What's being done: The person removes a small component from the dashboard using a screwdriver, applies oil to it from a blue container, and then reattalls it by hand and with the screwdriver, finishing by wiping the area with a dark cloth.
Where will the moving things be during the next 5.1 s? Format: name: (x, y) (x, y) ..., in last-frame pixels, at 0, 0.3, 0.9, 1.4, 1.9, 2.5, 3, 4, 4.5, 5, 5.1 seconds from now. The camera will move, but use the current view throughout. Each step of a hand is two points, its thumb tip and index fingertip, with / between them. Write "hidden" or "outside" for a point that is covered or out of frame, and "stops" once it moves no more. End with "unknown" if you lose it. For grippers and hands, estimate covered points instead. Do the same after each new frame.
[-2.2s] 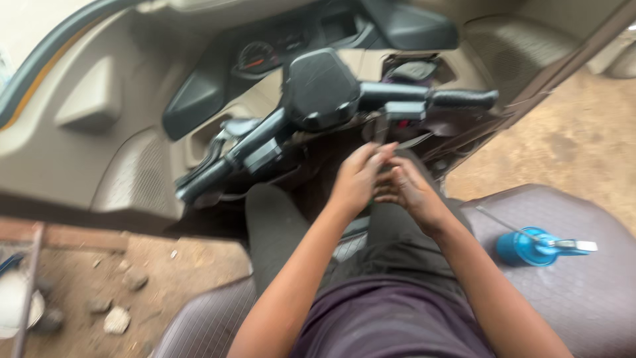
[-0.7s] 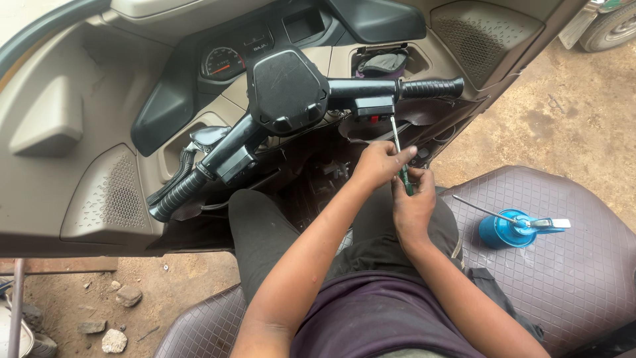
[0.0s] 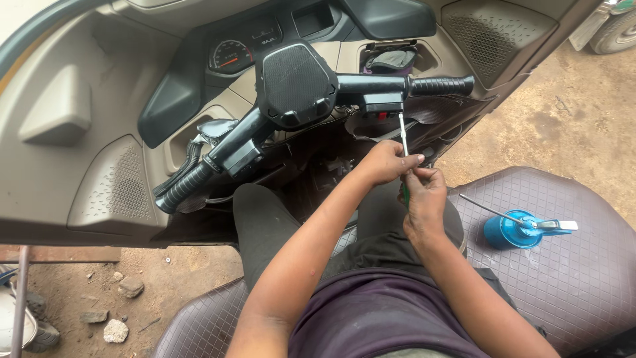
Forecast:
green-handled screwdriver: (405, 159) (405, 162) (401, 164) (400, 161) (396, 162) (273, 217) hidden hidden hidden hidden hidden
small metal screw: hidden hidden hidden hidden hidden hidden (393, 110) (403, 111) (406, 116) (403, 110) (404, 110)
left hand: (423, 158)/(409, 167) (406, 157)/(410, 156) (408, 160)/(400, 159) (411, 167)/(396, 166) (396, 131)/(399, 135) (275, 220)/(267, 211) (230, 294)/(223, 294) (390, 117)/(393, 74) stops
right hand: (410, 164)/(414, 168) (416, 164)/(403, 174) (420, 173)/(392, 177) (410, 176)/(405, 174) (394, 176)/(393, 180) (410, 128)/(400, 138) (392, 111)/(388, 120) (403, 116)/(399, 119) (408, 121)/(413, 122) (407, 115)/(404, 120) (407, 114)/(404, 118)

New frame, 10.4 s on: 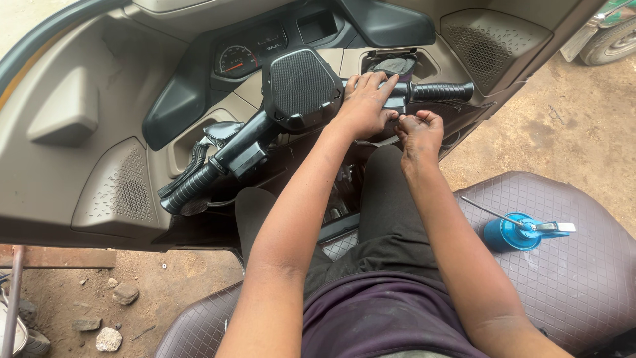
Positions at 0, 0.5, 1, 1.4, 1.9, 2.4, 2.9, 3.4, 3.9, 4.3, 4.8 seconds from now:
small metal screw: (405, 113) (404, 114) (403, 111) (403, 117) (398, 151) (370, 165) (354, 173) (347, 175) (316, 179) (304, 185) (310, 184)
blue oil can with long spout: (512, 233) (512, 233) (512, 233) (512, 233) (512, 233) (512, 233) (512, 233) (510, 233) (445, 190) (404, 202) (392, 187)
left hand: (396, 116)/(397, 75) (394, 115)/(395, 75) (394, 114)/(396, 74) (395, 115)/(396, 74) (387, 118)/(388, 80) (373, 172)/(378, 168) (354, 177)/(360, 176) (345, 181)/(351, 179) (316, 179)/(324, 177) (297, 176)/(308, 179) (308, 181)/(320, 176)
right hand: (403, 117)/(421, 112) (407, 117)/(416, 114) (402, 116)/(412, 113) (400, 124)/(415, 117) (404, 157)/(411, 153) (380, 176)/(377, 174) (536, 195)/(541, 172) (536, 238)/(540, 226) (483, 176)/(475, 161) (429, 166)/(433, 183) (417, 162)/(431, 165)

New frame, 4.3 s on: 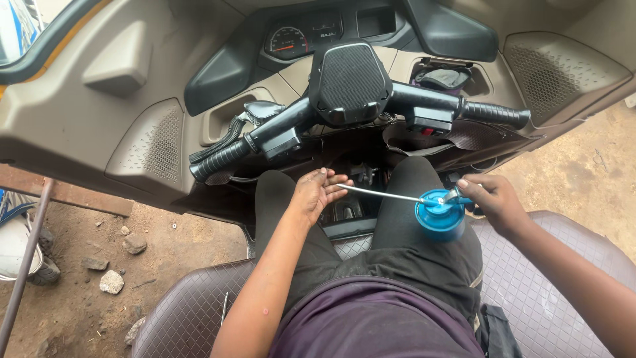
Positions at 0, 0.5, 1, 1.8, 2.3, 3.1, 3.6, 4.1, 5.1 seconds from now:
small metal screw: (328, 179) (335, 178) (334, 181) (336, 179) (335, 177) (351, 171) (340, 163) (345, 170) (339, 162)
blue oil can with long spout: (441, 215) (438, 197) (436, 197) (440, 196) (439, 197) (596, 214) (566, 197) (528, 195) (454, 186)
left hand: (322, 168)/(333, 173) (334, 175)/(346, 173) (332, 177)/(345, 175) (334, 177)/(347, 175) (335, 174)/(346, 171) (351, 170)/(359, 162) (339, 161)/(352, 157) (342, 169)/(349, 162) (333, 160)/(351, 164)
right hand: (461, 184)/(461, 201) (451, 177)/(463, 183) (452, 181)/(466, 188) (457, 183)/(467, 190) (457, 185)/(464, 191) (620, 190)/(603, 205) (613, 176)/(594, 193) (610, 171)/(581, 194) (477, 155)/(479, 171)

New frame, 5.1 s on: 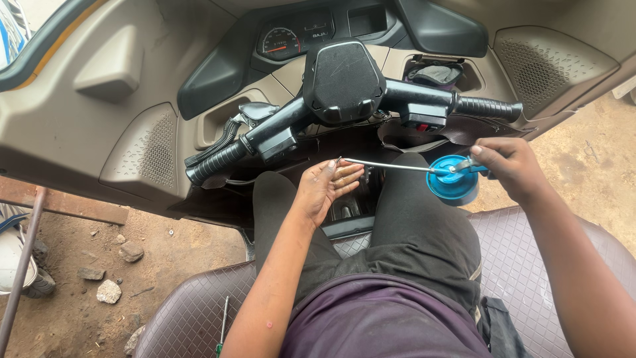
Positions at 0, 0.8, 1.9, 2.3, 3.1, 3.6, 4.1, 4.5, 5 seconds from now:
small metal screw: (338, 160) (341, 161) (337, 159) (342, 165) (350, 167) (362, 169) (369, 165) (377, 168) (445, 132)
blue oil can with long spout: (453, 180) (447, 178) (460, 177) (510, 196) (567, 268) stops
left hand: (332, 159)/(350, 162) (338, 157)/(357, 154) (329, 154)/(346, 152) (331, 158)/(339, 164) (344, 166)/(356, 161) (358, 166)/(366, 160) (364, 168)/(372, 157) (377, 169)/(377, 148) (377, 161)/(379, 151)
right hand: (475, 150)/(477, 166) (467, 157)/(469, 168) (495, 150)/(486, 162) (583, 175)/(559, 191) (627, 263)/(617, 267) (567, 202)/(568, 204) (377, 164)/(377, 154) (385, 168)/(387, 161) (447, 136)/(449, 134)

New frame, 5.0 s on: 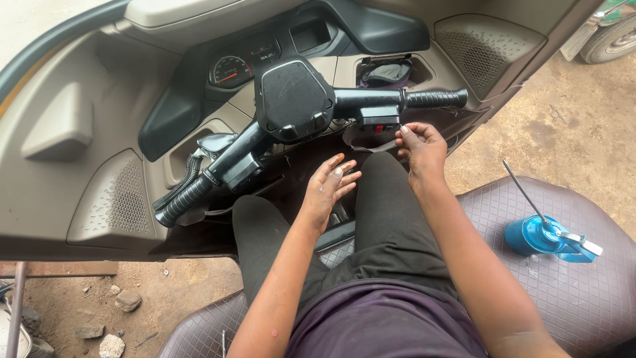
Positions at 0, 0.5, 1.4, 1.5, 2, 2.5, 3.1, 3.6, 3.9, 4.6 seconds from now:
left hand: (339, 166)/(341, 156) (336, 168)/(341, 159) (333, 174)/(340, 165) (331, 175)/(340, 166) (329, 175)/(337, 167) (330, 174)/(338, 166) (337, 176)/(343, 167) (369, 151)/(372, 138) (379, 147)/(387, 136) (358, 157)/(366, 147)

